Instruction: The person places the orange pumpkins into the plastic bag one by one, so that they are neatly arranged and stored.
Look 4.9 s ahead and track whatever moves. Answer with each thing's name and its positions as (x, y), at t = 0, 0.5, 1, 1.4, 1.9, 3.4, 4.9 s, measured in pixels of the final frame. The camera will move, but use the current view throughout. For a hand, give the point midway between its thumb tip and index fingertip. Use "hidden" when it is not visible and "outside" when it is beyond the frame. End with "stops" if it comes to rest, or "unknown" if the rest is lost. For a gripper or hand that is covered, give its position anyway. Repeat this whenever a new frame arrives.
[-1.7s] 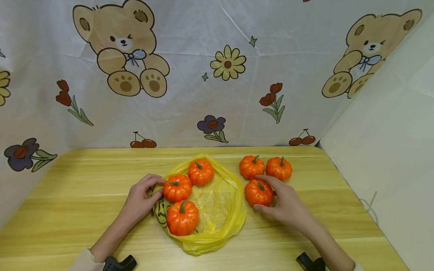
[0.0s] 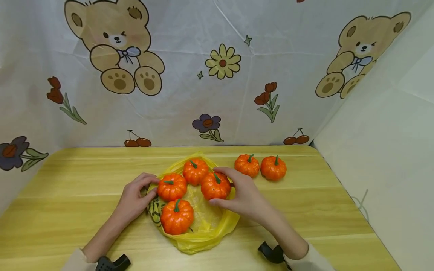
small orange toy pumpkin: (216, 187) (203, 197) (202, 197) (199, 195) stops
right hand: (215, 186) (202, 195) (209, 196) (208, 195) (206, 195) (251, 156) (275, 165)

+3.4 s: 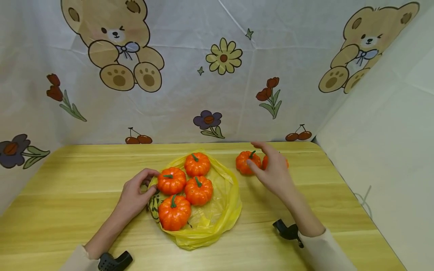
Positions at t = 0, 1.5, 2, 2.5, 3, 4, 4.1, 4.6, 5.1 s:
small orange toy pumpkin: hidden (275, 165) (275, 164) (272, 160) (259, 165) (218, 202) (216, 205) (212, 211) (212, 213)
right hand: (253, 153) (277, 161) (276, 162) (273, 158) (258, 164) (216, 202) (213, 205) (210, 212) (210, 214)

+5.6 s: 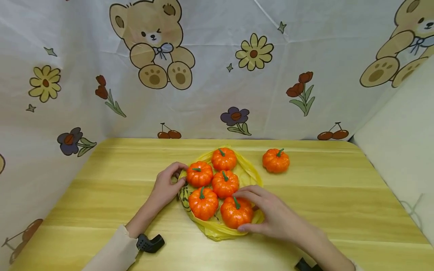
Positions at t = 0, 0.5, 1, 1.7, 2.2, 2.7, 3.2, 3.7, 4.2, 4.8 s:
small orange toy pumpkin: (276, 161) (276, 161) (276, 161) (276, 161) (276, 161) (276, 161) (276, 161) (276, 160) (277, 158) (255, 161)
right hand: (237, 214) (236, 211) (238, 211) (275, 165) (303, 149) (295, 145) (283, 146) (275, 155) (276, 156) (258, 158)

